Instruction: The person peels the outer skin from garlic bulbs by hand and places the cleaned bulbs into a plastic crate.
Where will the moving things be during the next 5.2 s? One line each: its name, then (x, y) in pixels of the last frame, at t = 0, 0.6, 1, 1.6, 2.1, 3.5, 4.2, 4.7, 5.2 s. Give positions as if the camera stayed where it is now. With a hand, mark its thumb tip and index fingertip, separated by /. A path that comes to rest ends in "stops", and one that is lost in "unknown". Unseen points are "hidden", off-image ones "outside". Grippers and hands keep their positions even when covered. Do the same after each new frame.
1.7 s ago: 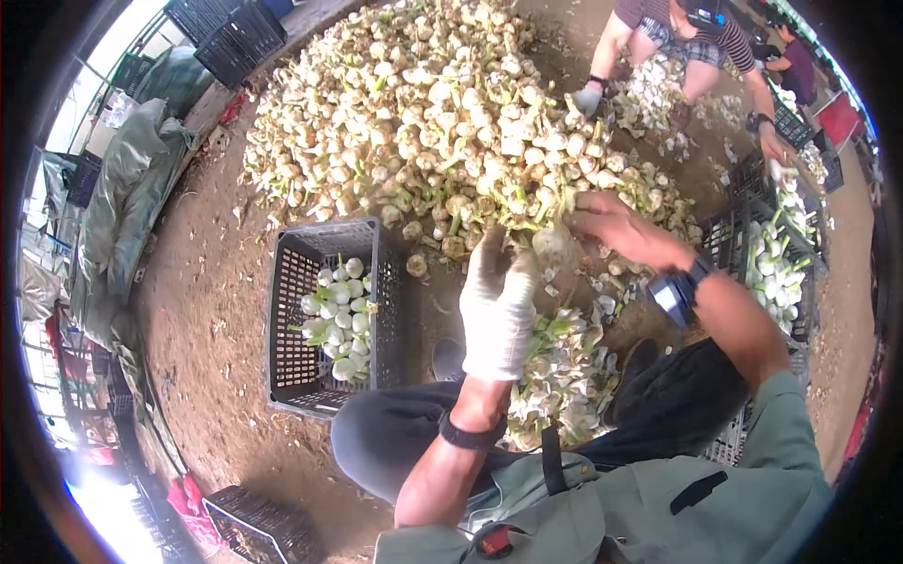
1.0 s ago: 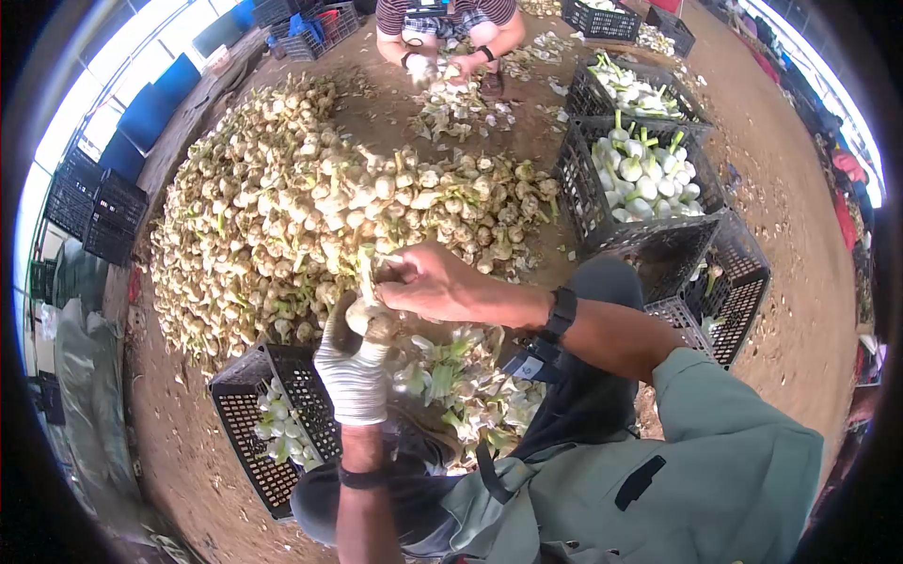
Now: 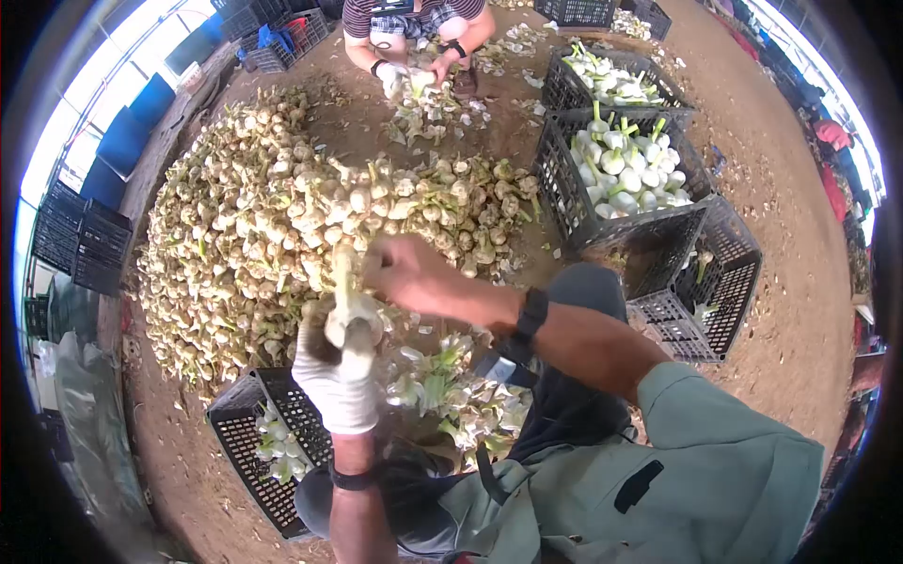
garlic bulb with green stem: (351, 321) (329, 353) (306, 330) (317, 312) (311, 318) (287, 339) (320, 349) (330, 354) (332, 347)
left hand: (358, 319)/(329, 295) (276, 336)/(312, 296) (257, 315)/(316, 302) (308, 305)/(317, 276) (321, 314)/(299, 272) (250, 337)/(277, 317) (272, 334)/(311, 306) (275, 334)/(324, 310) (297, 329)/(316, 306)
right hand: (368, 273)/(372, 271) (320, 317)/(328, 321) (319, 287)/(319, 300) (333, 275)/(331, 288) (335, 274)/(331, 284) (393, 358)/(385, 341) (341, 341)/(342, 324) (351, 336)/(360, 329) (349, 329)/(357, 315)

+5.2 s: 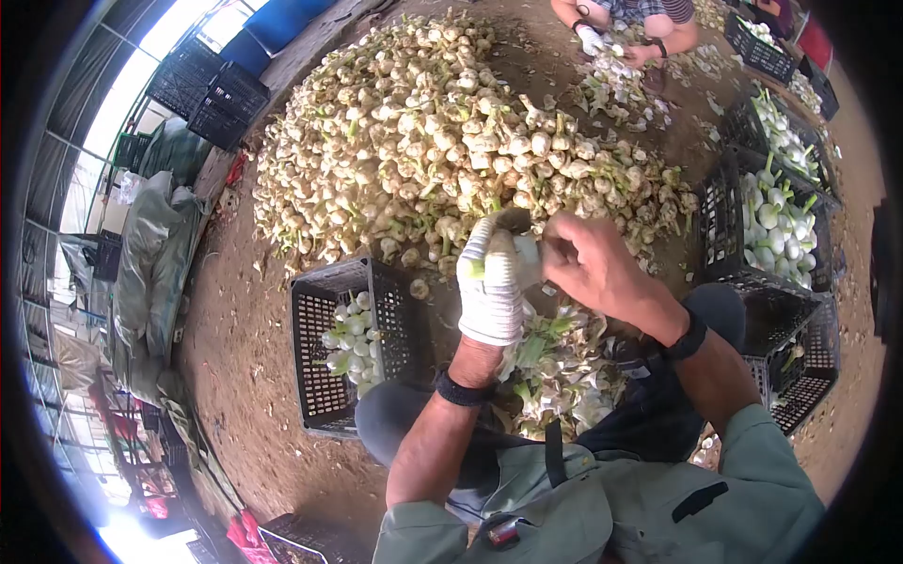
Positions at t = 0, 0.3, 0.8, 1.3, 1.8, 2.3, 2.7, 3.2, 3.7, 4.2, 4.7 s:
garlic bulb with green stem: (522, 259) (517, 259) (527, 251) (524, 247) (534, 268) (529, 270) (528, 272) (517, 263) (514, 271) (472, 263) (491, 260)
left hand: (502, 225)/(522, 212) (499, 237)/(498, 196) (492, 218)/(532, 234) (503, 225)/(515, 212) (516, 234)/(529, 209) (513, 239)/(510, 197) (520, 253)/(502, 193) (498, 237)/(510, 214) (493, 235)/(509, 202) (430, 232)/(468, 183) (446, 224)/(487, 190)
right hand: (543, 250)/(559, 239) (541, 219)/(545, 229) (550, 215)/(556, 212) (536, 252)/(540, 232) (552, 252)/(551, 255) (555, 261)/(564, 261) (560, 217)/(572, 224) (533, 248)/(549, 253) (533, 253)/(551, 260) (537, 249)/(544, 239) (542, 242)/(551, 237)

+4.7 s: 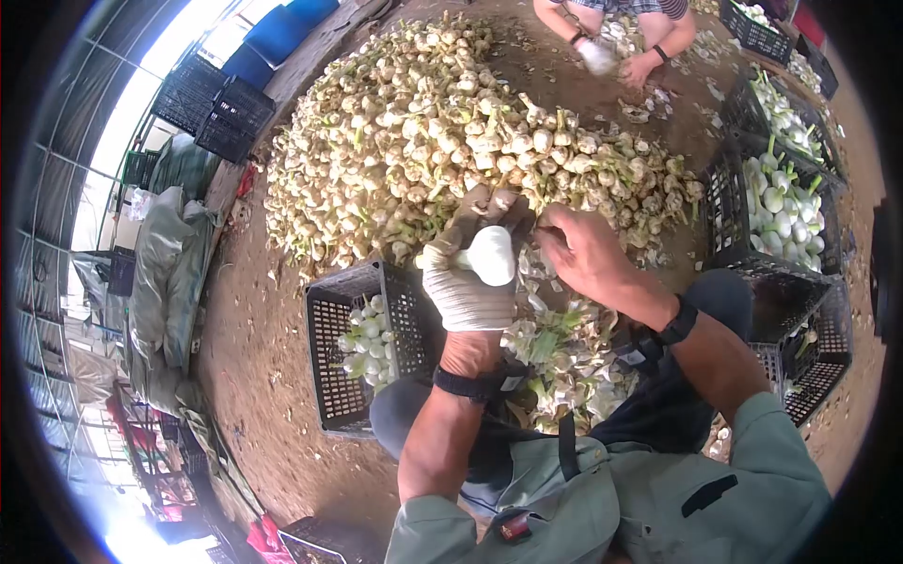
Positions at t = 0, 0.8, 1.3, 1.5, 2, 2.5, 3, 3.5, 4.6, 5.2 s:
garlic bulb with green stem: hidden (457, 266) (457, 266) (457, 266) (460, 277) (461, 274) (506, 241) (603, 161) (640, 160) (608, 283)
left hand: (445, 223)/(483, 189) (207, 370)/(213, 357) (223, 384)/(229, 349) (233, 375)/(239, 349) (298, 332)/(305, 307) (464, 300)/(435, 258) (546, 263)/(495, 215) (554, 204)/(521, 173) (578, 177)/(591, 179) (520, 270)/(591, 248)
right hand: (541, 236)/(550, 231) (535, 301)/(541, 297) (489, 309)/(484, 290) (454, 284)/(449, 266) (443, 250)/(458, 254) (465, 270)/(478, 274) (538, 215)/(538, 217) (600, 134)/(590, 138) (660, 178)/(655, 157) (631, 289)/(608, 264)

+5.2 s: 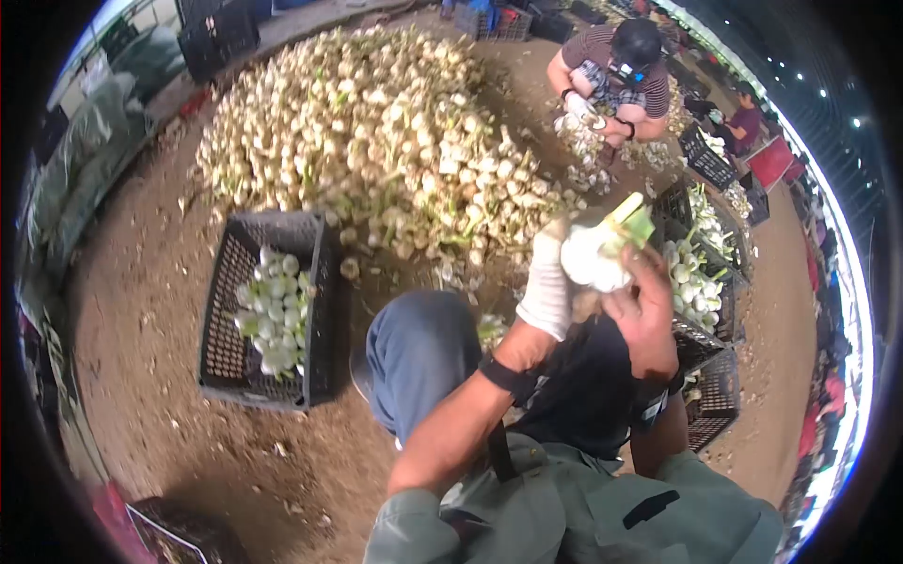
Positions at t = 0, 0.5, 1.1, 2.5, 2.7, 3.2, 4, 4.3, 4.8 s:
garlic bulb with green stem: (591, 257) (567, 197) (537, 196) (451, 218) (465, 233) (485, 221) (552, 269) (691, 233) hidden
left hand: (557, 211)/(601, 217) (604, 184)/(559, 148) (543, 180)/(525, 171) (420, 164)/(441, 155) (431, 173)/(451, 165) (476, 169)/(489, 163) (586, 240)/(579, 224) (582, 235)/(574, 223) (551, 295)/(539, 293)
right hand: (633, 242)/(612, 229) (611, 183)/(592, 188) (570, 183)/(556, 190) (501, 250)/(510, 234) (504, 233)/(506, 241) (525, 229)/(512, 257) (575, 257)/(543, 273) (715, 233)/(695, 226) (621, 321)/(604, 330)

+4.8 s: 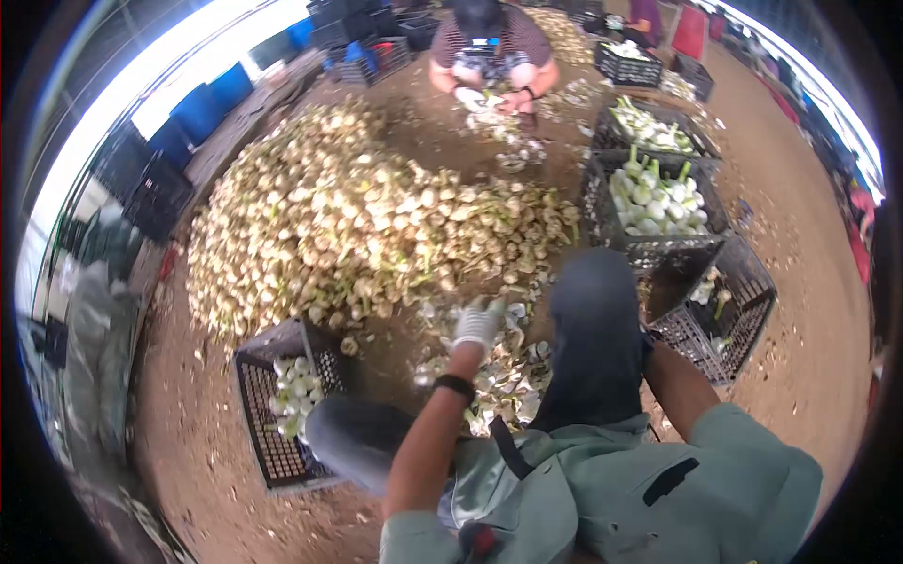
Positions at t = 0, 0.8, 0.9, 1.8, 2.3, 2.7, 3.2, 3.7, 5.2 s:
left hand: (500, 294)/(495, 295) (468, 289)/(465, 284) (468, 291)/(465, 286) (524, 368)/(515, 359) (406, 426)/(397, 407) (328, 413)/(321, 403) (372, 371)/(372, 368) (376, 388)/(365, 374) (261, 324)/(267, 293)
right hand: (596, 276)/(584, 293) (514, 250)/(515, 251) (522, 254)/(522, 253) (582, 306)/(589, 307) (597, 301)/(599, 302) (396, 338)/(396, 328) (403, 324)/(411, 332) (411, 364)/(420, 360) (624, 348)/(627, 342)

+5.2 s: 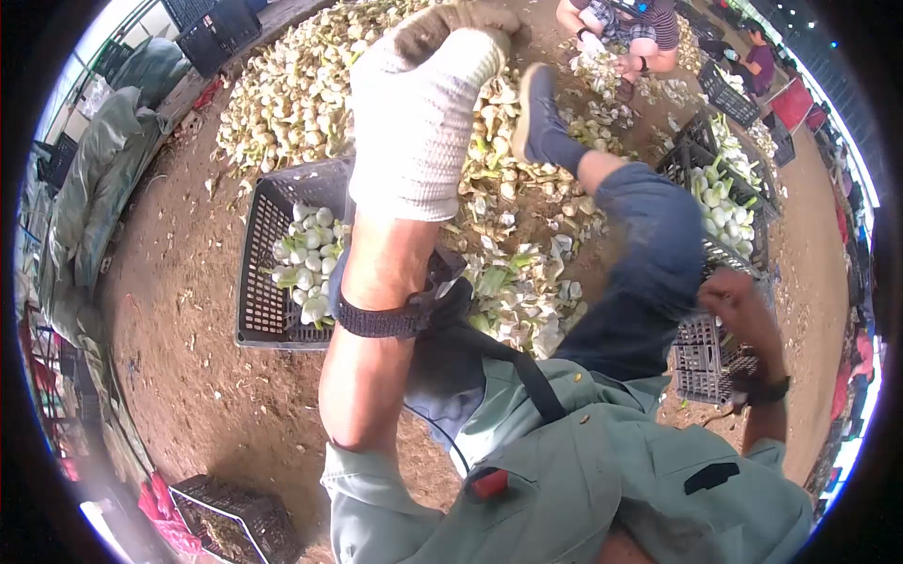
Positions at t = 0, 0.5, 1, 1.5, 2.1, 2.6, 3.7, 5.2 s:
garlic bulb with green stem: hidden hidden hidden (573, 131) (595, 80) (534, 104) (542, 96) (531, 95)
left hand: (491, 31)/(503, 16) (530, 33)/(534, 29) (503, 101)/(507, 103) (549, 109)/(526, 90) (602, 87)/(583, 74) (558, 116)/(528, 85) (521, 67)/(547, 102) (528, 81)/(518, 80)
right hand: (705, 293)/(708, 290) (639, 150)/(643, 156) (585, 196)/(595, 188) (586, 122)/(585, 121) (611, 65)/(604, 63) (552, 95)/(556, 110) (566, 72)/(557, 83) (558, 84)/(565, 96)

